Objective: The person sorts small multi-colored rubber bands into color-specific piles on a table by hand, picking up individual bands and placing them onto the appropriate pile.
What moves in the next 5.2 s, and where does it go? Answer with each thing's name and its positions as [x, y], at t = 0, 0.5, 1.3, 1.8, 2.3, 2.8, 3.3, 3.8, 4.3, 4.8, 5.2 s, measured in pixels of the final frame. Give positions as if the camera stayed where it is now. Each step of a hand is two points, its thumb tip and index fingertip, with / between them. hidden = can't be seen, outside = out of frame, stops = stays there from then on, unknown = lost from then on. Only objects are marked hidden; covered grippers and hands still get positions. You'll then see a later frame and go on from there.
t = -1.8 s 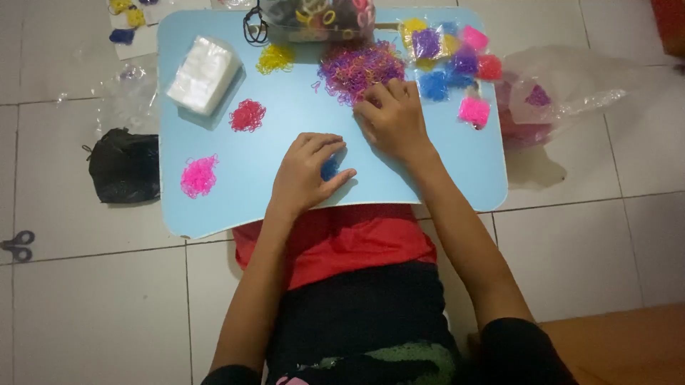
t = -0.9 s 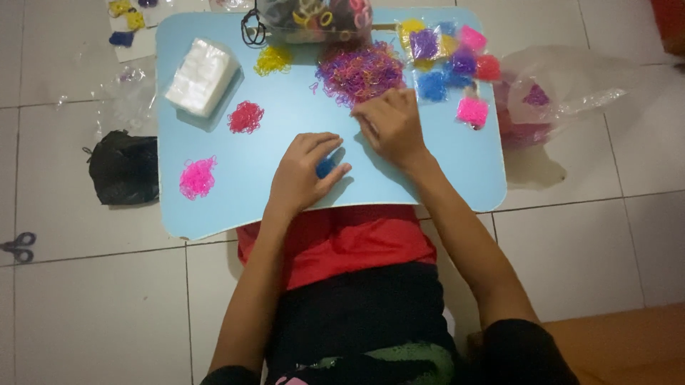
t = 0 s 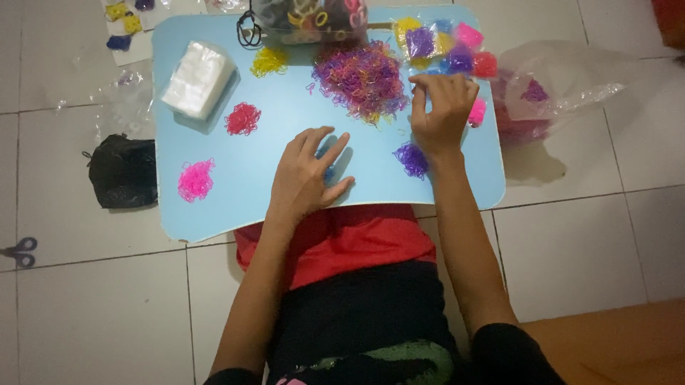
small purple rubber band: hidden [400, 111] [404, 103] [417, 133] hidden hidden hidden hidden hidden hidden hidden
left hand: [355, 176]/[349, 137] [344, 165]/[341, 155] [342, 164]/[341, 154] [342, 162]/[339, 152] [342, 163]/[339, 151] [344, 163]/[339, 151] [343, 164]/[341, 150] [319, 149]/[308, 134] [249, 168]/[192, 143] [297, 147]/[287, 129] [293, 138]/[286, 124]
right hand: [419, 82]/[408, 80] [398, 117]/[399, 110] [402, 103]/[404, 101] [423, 129]/[415, 133] [388, 158]/[397, 144] [401, 147]/[407, 144] [400, 146]/[407, 141] [401, 146]/[408, 141] [401, 144]/[408, 141] [424, 126]/[415, 124] [415, 119]/[411, 108]

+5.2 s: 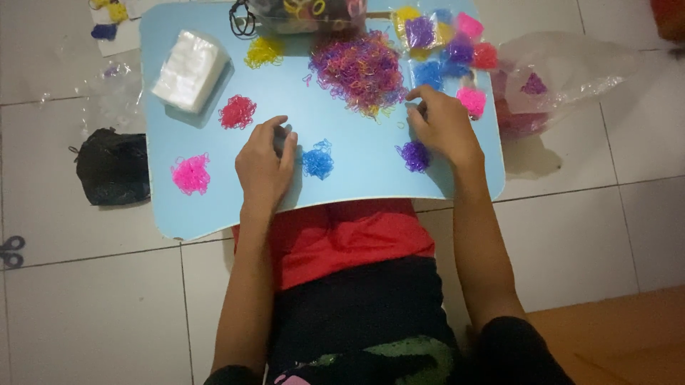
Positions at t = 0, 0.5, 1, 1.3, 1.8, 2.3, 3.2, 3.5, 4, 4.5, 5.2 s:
small pink rubber band: hidden [403, 98] [406, 96] [403, 96] [404, 98] [407, 97] [411, 101] [410, 99] [320, 144] [244, 131] [197, 160]
left hand: [291, 132]/[283, 118] [291, 127]/[284, 122] [295, 130]/[287, 123] [297, 132]/[288, 124] [298, 132]/[289, 124] [298, 134]/[289, 126] [301, 136]/[292, 125] [301, 136]/[292, 127] [318, 152]/[316, 143] [245, 134]/[247, 138] [197, 159]/[191, 156]
right hand: [414, 113]/[410, 102] [406, 100]/[407, 96] [408, 103]/[407, 96] [402, 98]/[407, 97] [404, 102]/[407, 98] [408, 96]/[409, 99] [415, 102]/[418, 109] [415, 99]/[413, 104] [321, 144]/[324, 143] [340, 131]/[340, 127] [351, 127]/[348, 128]

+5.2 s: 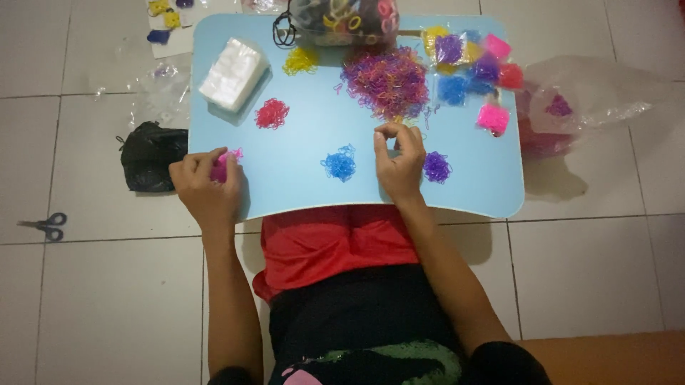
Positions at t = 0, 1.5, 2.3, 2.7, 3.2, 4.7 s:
left hand: [230, 152]/[224, 149] [334, 150]/[328, 139] [333, 149]/[313, 122] [336, 150]/[324, 128] stops
right hand: [378, 131]/[375, 132] [404, 114]/[406, 115] [375, 86]/[364, 79] [436, 143]/[443, 127] [371, 132]/[375, 133] [446, 111]/[442, 98]

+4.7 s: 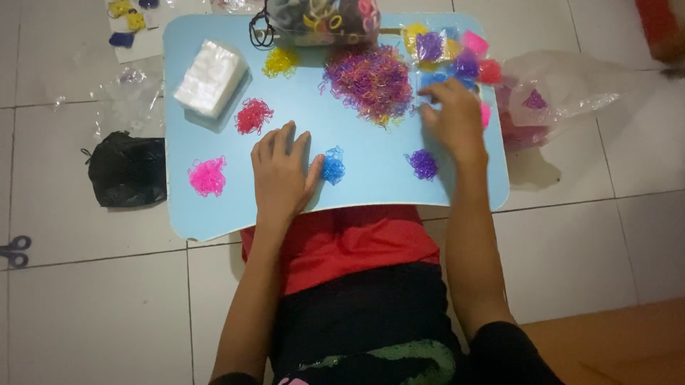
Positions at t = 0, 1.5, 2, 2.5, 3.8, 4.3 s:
small blue rubber band: hidden [418, 113] [386, 125] [328, 149] hidden hidden
left hand: [321, 155]/[309, 135] [321, 155]/[309, 136] [344, 182]/[335, 139] [322, 175]/[319, 136] [340, 180]/[330, 147] [341, 180]/[330, 147]
right hand: [425, 108]/[421, 96] [420, 112]/[422, 113] [384, 126]/[388, 124] [338, 155]/[327, 148] [412, 126]/[412, 115] [417, 129]/[419, 127]

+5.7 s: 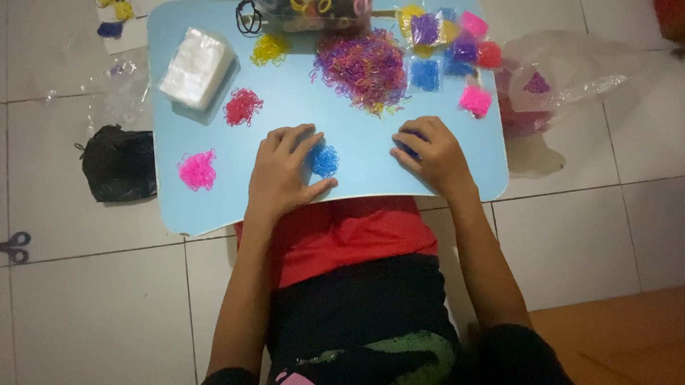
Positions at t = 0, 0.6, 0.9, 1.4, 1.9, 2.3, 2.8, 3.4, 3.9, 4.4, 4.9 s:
small pink rubber band: hidden hidden hidden hidden [363, 100] [362, 103] [357, 104] [294, 132] hidden hidden hidden
left hand: [335, 180]/[323, 136] [336, 180]/[324, 137] [355, 171]/[338, 129] [352, 170]/[343, 138] [352, 171]/[342, 138] [352, 170]/[342, 139] [348, 160]/[338, 131] [294, 129]/[295, 132] [225, 156]/[218, 153] [309, 125]/[308, 113] [311, 124]/[311, 114]
right hand: [393, 148]/[398, 138] [406, 134]/[414, 125] [417, 126]/[419, 122] [399, 114]/[399, 108] [366, 103]/[369, 100] [365, 107]/[367, 103] [358, 103]/[361, 102] [328, 128]/[328, 122] [358, 107]/[351, 103] [368, 113]/[360, 106] [472, 101]/[477, 87]

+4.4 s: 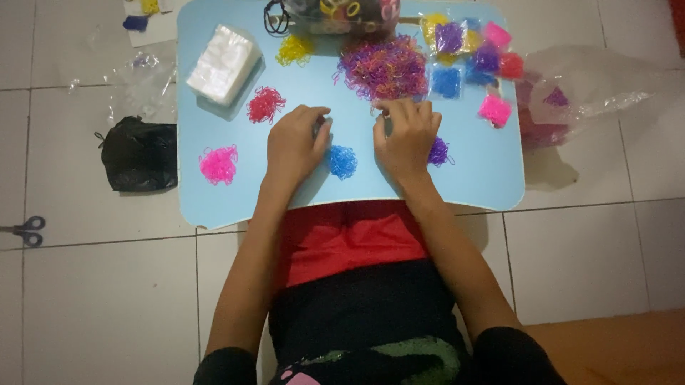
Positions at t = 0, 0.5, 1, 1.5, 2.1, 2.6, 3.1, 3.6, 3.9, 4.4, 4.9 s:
small red rubber band: hidden hidden hidden [423, 109] [330, 120] [271, 102] hidden hidden hidden hidden hidden
left hand: [326, 125]/[326, 113] [328, 123]/[328, 114] [329, 124]/[328, 115] [329, 122]/[327, 115] [331, 124]/[329, 121] [271, 99]/[272, 101] [297, 112]/[257, 82] [291, 109]/[276, 87] [287, 114]/[266, 101] [317, 121]/[317, 114] [319, 121]/[323, 118]
right hand: [384, 116]/[377, 108] [488, 110]/[495, 95] [441, 116]/[439, 111] [423, 111]/[428, 112] [329, 114]/[334, 113] [364, 93]/[366, 88] [371, 94]/[371, 92] [410, 85]/[407, 83] [413, 87]/[409, 83] [402, 92]/[400, 89] [398, 97]/[396, 91]

